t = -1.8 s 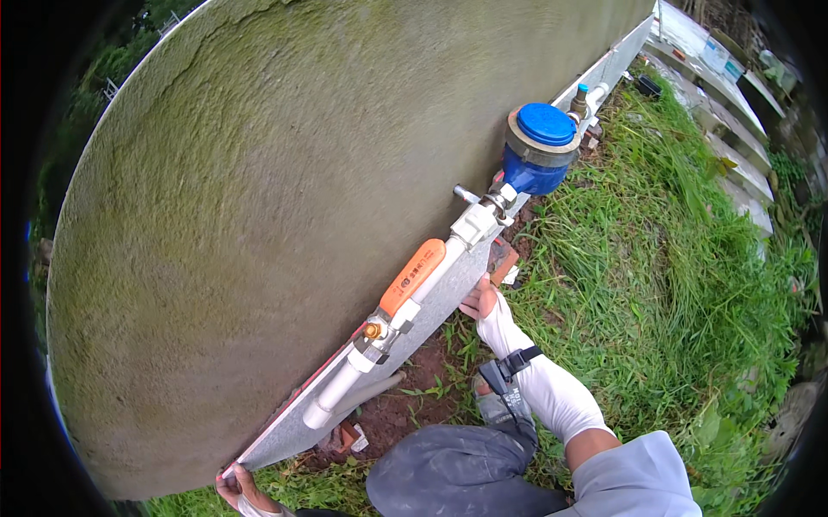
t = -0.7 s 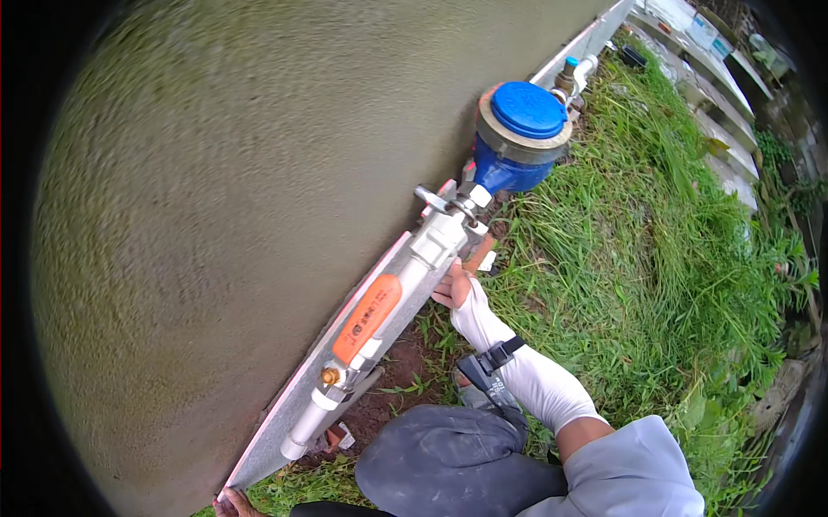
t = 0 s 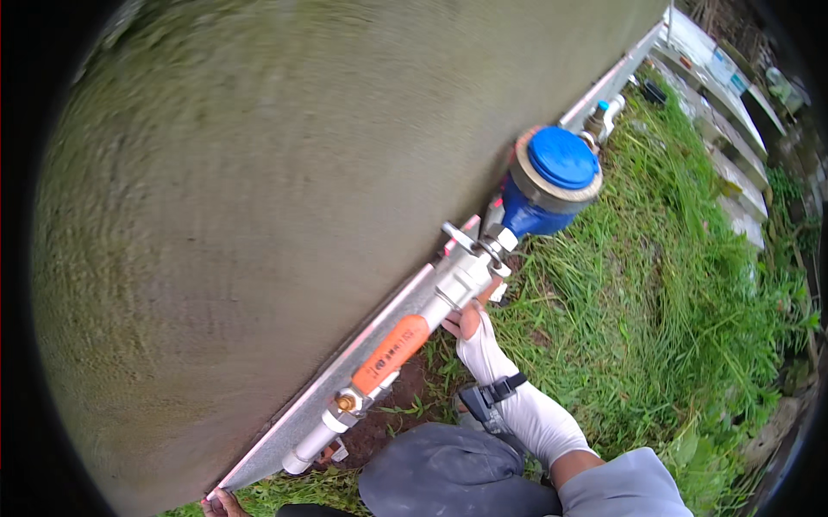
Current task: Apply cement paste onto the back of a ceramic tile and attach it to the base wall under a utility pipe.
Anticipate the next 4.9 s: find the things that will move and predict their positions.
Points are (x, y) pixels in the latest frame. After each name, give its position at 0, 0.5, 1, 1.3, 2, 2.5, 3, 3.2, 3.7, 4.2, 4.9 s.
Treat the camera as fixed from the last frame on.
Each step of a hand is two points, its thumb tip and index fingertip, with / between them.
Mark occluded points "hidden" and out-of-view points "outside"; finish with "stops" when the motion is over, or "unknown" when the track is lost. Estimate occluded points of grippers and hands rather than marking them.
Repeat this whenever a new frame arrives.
grey speckled ceramic tile: (339, 385) (352, 379) (341, 371) (340, 370) (341, 370) stops

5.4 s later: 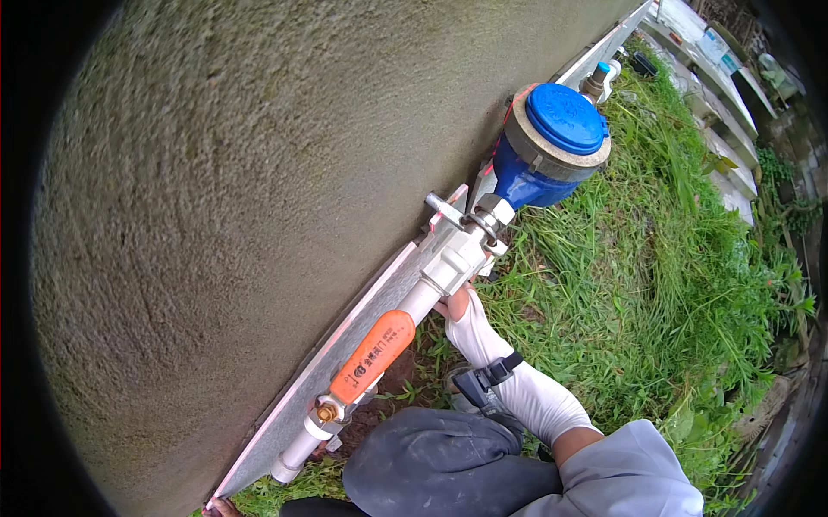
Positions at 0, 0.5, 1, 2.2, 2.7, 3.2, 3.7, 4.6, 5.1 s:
grey speckled ceramic tile: (334, 361) (332, 358) (346, 365) (359, 364) (355, 364) (352, 364) (365, 362) (342, 324) (338, 313)
right hand: (456, 267)/(439, 274) (456, 268)/(439, 279) (460, 270)/(442, 277) (461, 277)/(446, 278) (468, 269)/(450, 270) (469, 266)/(450, 270) (474, 265)/(454, 268) (465, 257)/(448, 265) (447, 265)/(446, 257)

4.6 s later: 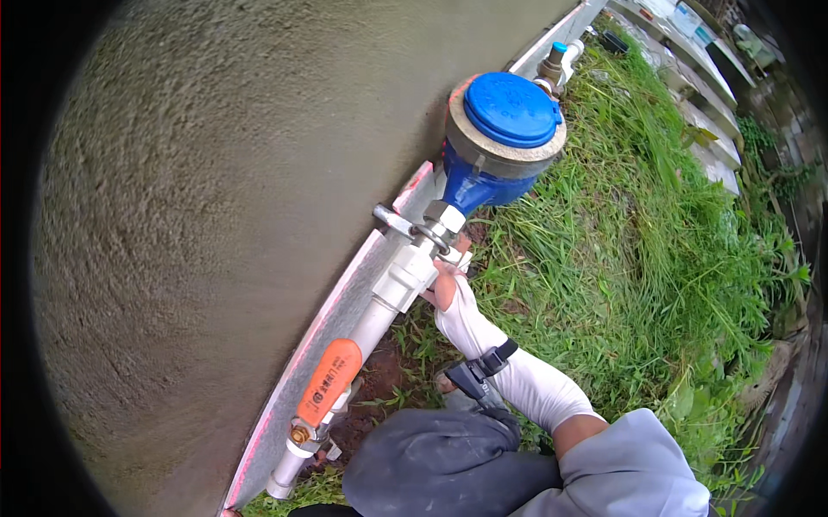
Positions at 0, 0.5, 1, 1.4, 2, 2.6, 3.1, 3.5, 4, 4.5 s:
grey speckled ceramic tile: (323, 336) (319, 325) (321, 359) (317, 379) (332, 367) (327, 375) (333, 347) (326, 350) (325, 360) (333, 342)
left hand: (226, 511)/outside (228, 510)/outside (232, 509)/(224, 514) (265, 502)/(263, 495) (277, 468)/(277, 452) (278, 474)/(284, 458) (317, 436)/(322, 432) (314, 435)/(312, 430) (295, 447)/(294, 439) (318, 421)/(326, 407)
right hand: (440, 256)/(425, 265) (424, 266)/(423, 258) (439, 260)/(426, 253) (405, 273)/(399, 267) (385, 279)/(382, 274) (390, 284)/(388, 277) (379, 287)/(378, 279) (363, 288)/(364, 279) (364, 293)/(364, 282) (376, 294)/(375, 279)

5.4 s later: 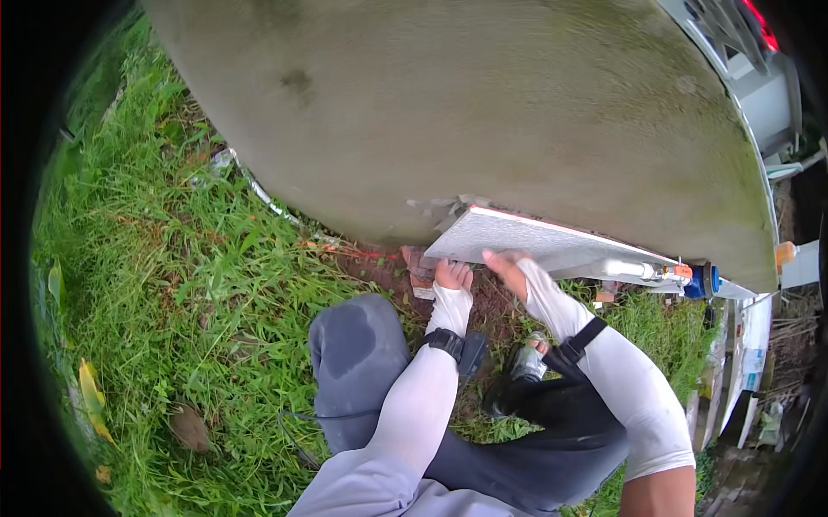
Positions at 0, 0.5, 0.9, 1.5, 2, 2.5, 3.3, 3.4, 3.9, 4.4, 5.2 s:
grey speckled ceramic tile: (564, 249) (564, 245) (561, 246) (551, 245) (549, 246) (547, 248) (531, 246) (536, 245) (533, 249) (532, 256) (541, 263)
left hand: (441, 256)/(454, 260) (442, 254)/(455, 259) (442, 257)/(454, 261) (442, 261)/(451, 262) (431, 261)/(442, 261) (422, 264)/(432, 263) (443, 250)/(440, 252) (449, 246)/(427, 249) (436, 234)/(395, 236) (430, 235)/(397, 232) (423, 240)/(406, 229)
right hand: (494, 261)/(505, 269) (495, 244)/(521, 265) (495, 248)/(516, 268) (498, 259)/(492, 254) (497, 259)/(491, 255) (497, 259)/(492, 255) (538, 285)/(529, 291) (575, 292)/(564, 296) (625, 272)/(616, 259) (600, 273)/(594, 258) (600, 280)/(593, 267)

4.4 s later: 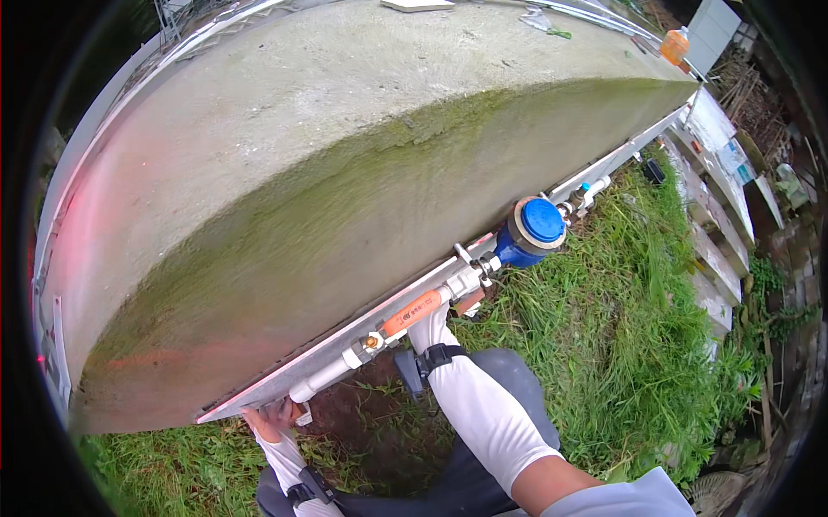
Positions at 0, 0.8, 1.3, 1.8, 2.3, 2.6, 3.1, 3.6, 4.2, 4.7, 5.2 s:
grey speckled ceramic tile: (336, 349) (350, 348) (351, 347) (346, 349) (337, 352) (342, 351) (344, 351) (343, 352) (325, 348) (269, 373) (275, 380)
left hand: (241, 408)/(244, 403) (240, 415)/(244, 399) (239, 414)/(243, 401) (246, 407)/(247, 396) (251, 405)/(245, 399) (252, 404)/(246, 395) (253, 403)/(245, 395) (254, 403)/(244, 394) (259, 392)/(257, 401) (263, 388)/(265, 397) (278, 385)/(271, 399)
right hand: (439, 288)/(422, 279) (439, 299)/(425, 291) (438, 299)/(423, 291) (451, 290)/(436, 285) (461, 284)/(446, 282) (463, 281)/(449, 278) (467, 279)/(453, 276) (468, 277)/(454, 275) (420, 324)/(413, 327) (261, 388)/(271, 388) (268, 388)/(280, 390)

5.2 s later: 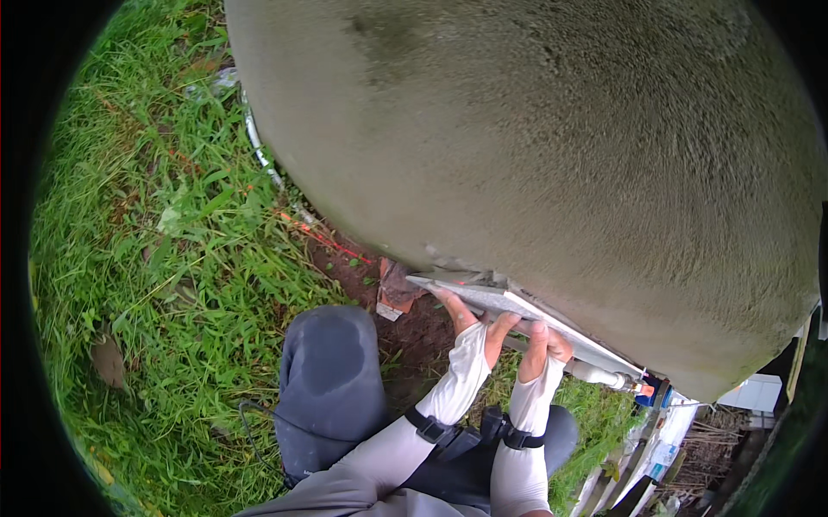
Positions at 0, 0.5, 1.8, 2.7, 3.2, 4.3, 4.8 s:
left hand: (513, 316)/(439, 289) (513, 320)/(440, 292) (521, 323)/(442, 294) (474, 289)/(417, 270) (461, 283)/(423, 256) (453, 285)/(446, 260) (442, 280)/(435, 255)
right hand: (538, 326)/(524, 328) (542, 329)/(525, 330) (542, 328)/(531, 323) (550, 379)/(538, 373) (557, 330)/(557, 332) (552, 332)/(548, 333) (544, 326)/(539, 320)

